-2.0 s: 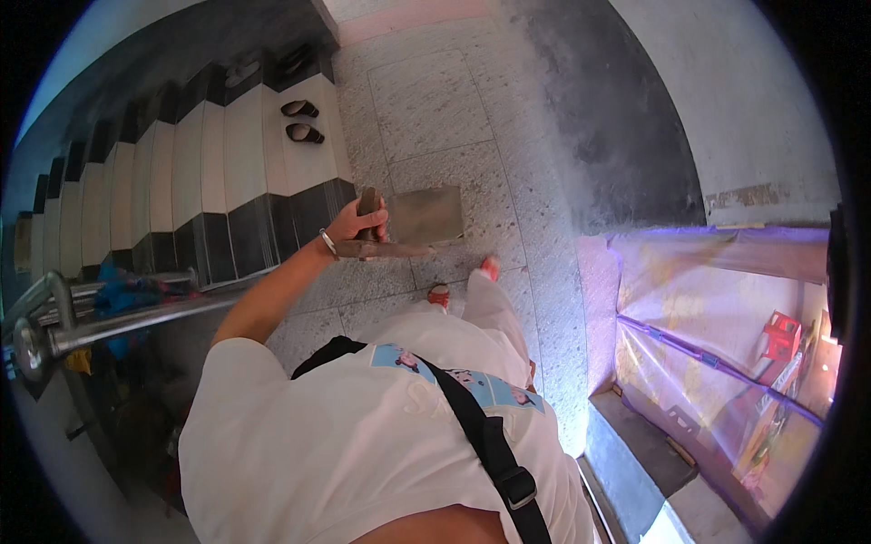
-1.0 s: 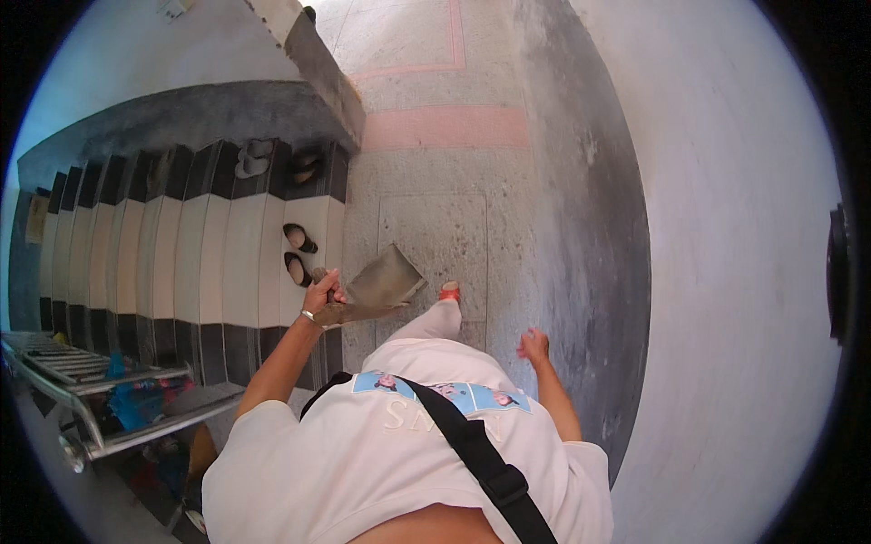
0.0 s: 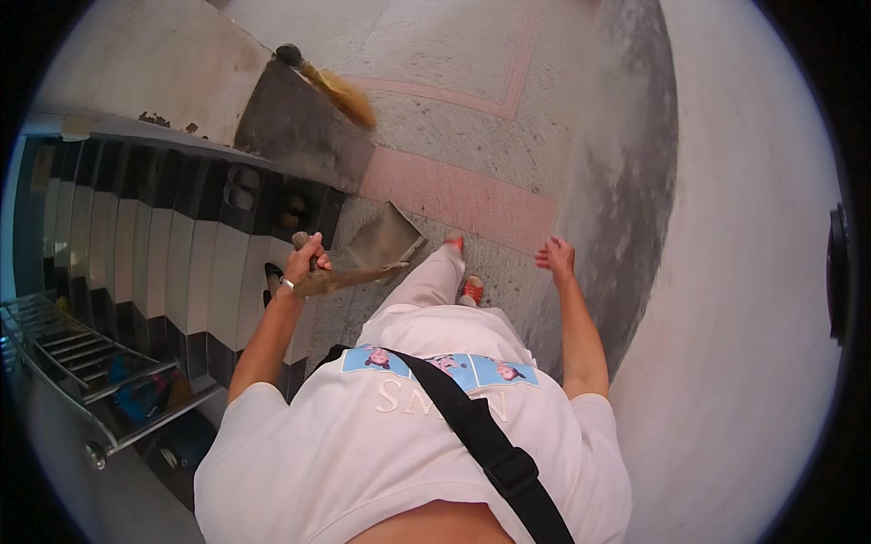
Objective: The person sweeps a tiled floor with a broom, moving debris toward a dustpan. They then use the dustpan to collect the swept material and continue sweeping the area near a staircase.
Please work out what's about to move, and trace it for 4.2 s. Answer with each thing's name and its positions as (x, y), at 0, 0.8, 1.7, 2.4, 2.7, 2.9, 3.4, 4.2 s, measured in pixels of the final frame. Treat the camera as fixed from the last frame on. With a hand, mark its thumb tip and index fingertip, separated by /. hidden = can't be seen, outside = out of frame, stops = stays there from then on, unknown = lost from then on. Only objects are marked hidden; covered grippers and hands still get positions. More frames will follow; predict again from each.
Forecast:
long-handled metal dustpan: (384, 239) (372, 86) (374, 59) (377, 51) (366, 36) (359, 29) (353, 15) (353, 31)
yellow straw broom: (333, 90) (333, 90) (327, 90) (361, 48) (352, 46) (350, 48) (337, 47) (347, 34)
left hand: (318, 230)/(314, 249) (352, 114)/(351, 124) (418, 70)/(419, 75) (425, 40)/(427, 49) (409, 26)/(409, 34) (397, 20)/(399, 26) (380, 8)/(382, 15) (373, 31)/(373, 38)
right hand: (547, 241)/(550, 237) (462, 85)/(463, 86) (291, 82)/(298, 90) (381, 4)/(389, 6) outside outside outside/(346, 4) outside

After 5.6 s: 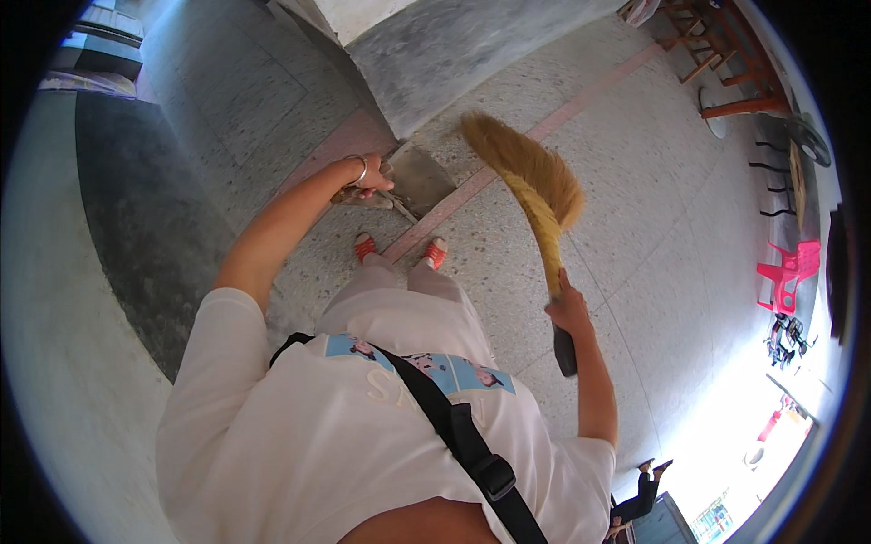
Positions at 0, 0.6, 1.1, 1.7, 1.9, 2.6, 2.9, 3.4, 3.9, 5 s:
long-handled metal dustpan: (418, 184) (390, 190) (390, 189) (393, 194) (381, 200) (355, 220) (353, 222) (309, 260) (269, 299) (242, 287)
yellow straw broom: (539, 211) (500, 240) (479, 219) (515, 242) (469, 259) (451, 257) (512, 256) (439, 252) (323, 233) (273, 164)
left hand: (391, 187)/(371, 188) (368, 185)/(349, 190) (358, 182)/(337, 182) (344, 201)/(325, 204) (343, 202)/(324, 205) (318, 232)/(302, 235) (284, 290)/(274, 283) (279, 316)/(275, 320) (265, 345)/(264, 350) (259, 340)/(261, 349)
right hand: (551, 308)/(564, 267) (549, 348)/(554, 303) (508, 308)/(512, 268) (510, 331)/(527, 297) (509, 355)/(515, 313) (506, 362)/(518, 318) (517, 357)/(533, 329) (436, 319)/(441, 313) (355, 290)/(357, 272) (299, 186)/(305, 190)

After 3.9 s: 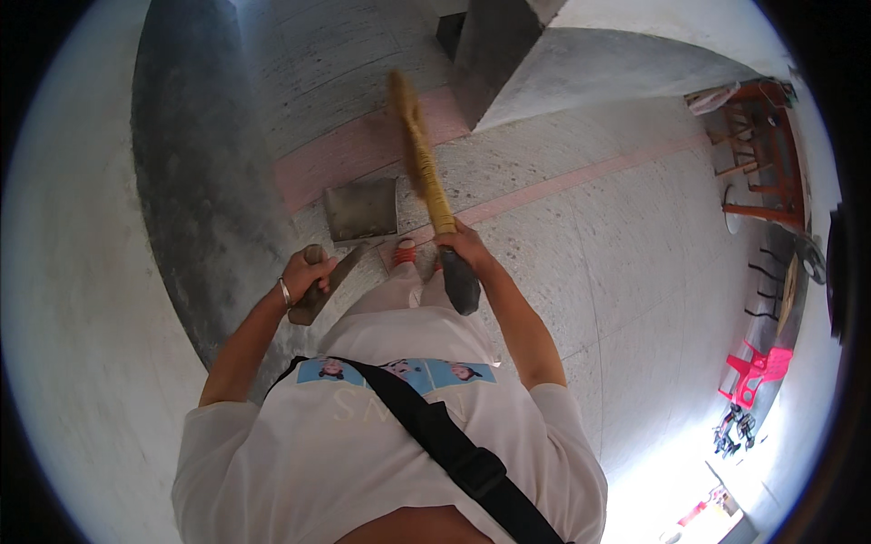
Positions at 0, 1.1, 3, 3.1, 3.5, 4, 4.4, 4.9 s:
long-handled metal dustpan: (361, 212) (328, 190) (353, 245) (355, 252) (394, 306) (409, 306) (396, 275) (384, 263)
yellow straw broom: (426, 174) (401, 91) (379, 98) (376, 106) (392, 223) (363, 72) (354, 145) (338, 125)
left hand: (336, 260)/(328, 266) (329, 253)/(324, 265) (414, 298)/(419, 311) (416, 303)/(421, 316) (437, 354)/(449, 362) (450, 364)/(461, 368) (448, 357)/(460, 360) (446, 344)/(457, 347)
right hand: (440, 239)/(442, 224) (422, 122)/(422, 129) (455, 117)/(461, 120) (457, 119)/(463, 121) (458, 183)/(456, 184) (415, 66)/(417, 64) (435, 117)/(431, 119) (383, 80)/(391, 84)

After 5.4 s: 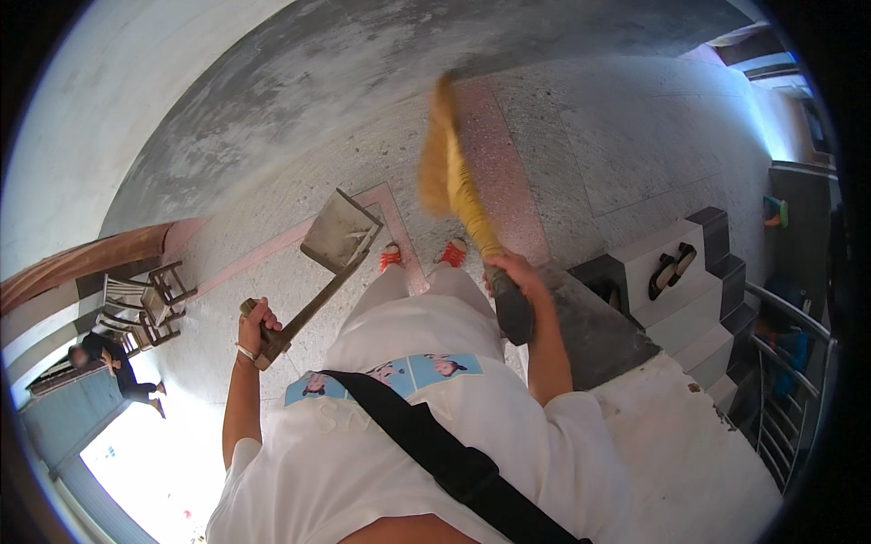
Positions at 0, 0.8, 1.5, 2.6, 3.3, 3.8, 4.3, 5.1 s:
long-handled metal dustpan: (340, 234) (299, 261) (285, 293) (485, 123) (523, 125) (493, 152) (483, 157) (492, 120)
yellow straw broom: (459, 188) (448, 183) (312, 227) (556, 160) (491, 250) (371, 361) (449, 271) (584, 192)
left hand: (264, 299)/(263, 312) (255, 320)/(256, 333) (248, 349)/(249, 359) (380, 172)/(369, 177) (454, 110)/(442, 104) (446, 120)/(439, 113) (429, 121)/(418, 115) (439, 97)/(429, 91)
right hand: (488, 259)/(486, 262) (486, 263)/(492, 243) (348, 247)/(354, 256) (543, 219)/(539, 218) (360, 342)/(382, 345) (291, 336)/(299, 351) (429, 213)/(422, 213) (565, 194)/(550, 188)

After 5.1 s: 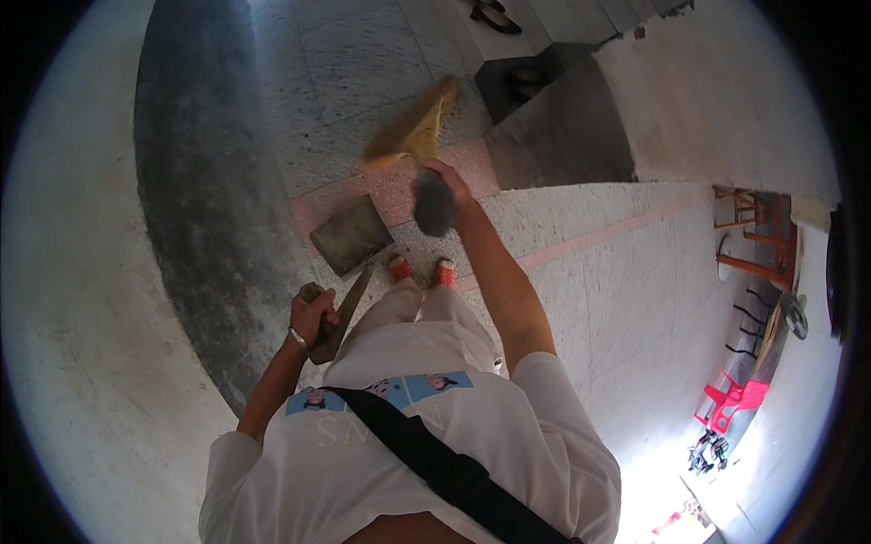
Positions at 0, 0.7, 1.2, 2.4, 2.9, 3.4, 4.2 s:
long-handled metal dustpan: (351, 237) (350, 144) (335, 76) (290, 33) (282, 41) (279, 46) (256, 75)
yellow straw broom: (422, 139) (401, 67) (448, 33) outside outside outside (356, 9)
left hand: (331, 291)/(325, 299) (313, 205)/(311, 219) (297, 132)/(297, 143) (294, 67)/(291, 75) (299, 65)/(301, 72) (299, 69)/(301, 76) (277, 106)/(273, 116)
right hand: (425, 161)/(419, 174) (408, 105)/(409, 110) (446, 68)/(451, 68) (389, 8)/(393, 11) outside (321, 5)/(322, 3) (389, 20)/(392, 23)

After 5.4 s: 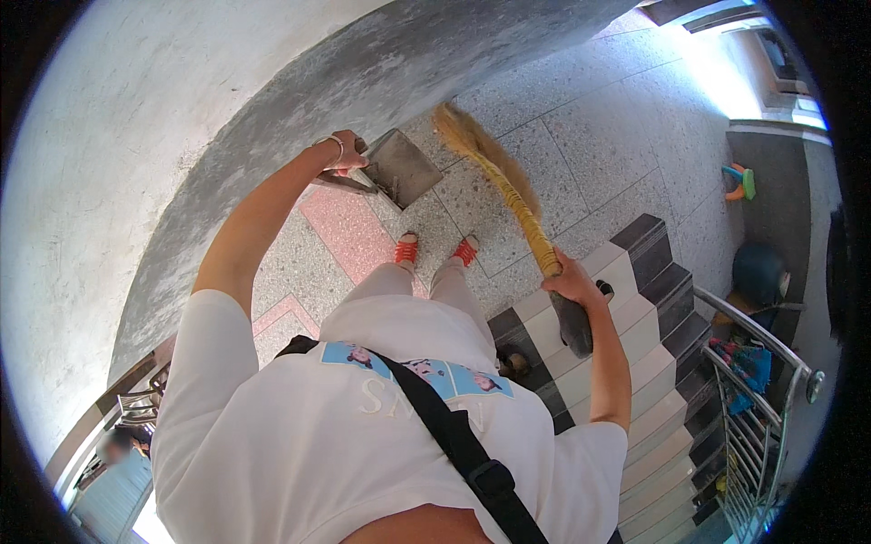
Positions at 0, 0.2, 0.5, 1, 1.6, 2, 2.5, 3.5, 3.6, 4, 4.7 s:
long-handled metal dustpan: (400, 169) (402, 170) (392, 175) (394, 177) (395, 182) (402, 191) (403, 203) (342, 244) (354, 240) (417, 213) (477, 194)
yellow straw broom: (510, 194) (522, 195) (476, 228) (483, 238) (499, 286) (539, 256) (532, 244) (579, 190) (562, 193) (535, 222) (559, 177)
left hand: (365, 161)/(351, 163) (369, 160)/(354, 161) (365, 161)/(349, 164) (359, 172)/(344, 174) (359, 175)/(345, 176) (331, 236)/(318, 239) (311, 259)/(297, 269) (267, 321)/(260, 332) (273, 318)/(267, 329) (311, 292)/(303, 302) (387, 223)/(377, 231)
right hand: (545, 285)/(557, 247) (530, 273)/(547, 242) (525, 322)/(530, 278) (516, 331)/(528, 289) (545, 396)/(557, 354) (537, 385)/(545, 368) (528, 353)/(539, 340) (567, 252)/(570, 250) (561, 269)/(564, 264) (565, 288)/(562, 281) (568, 230)/(562, 231)

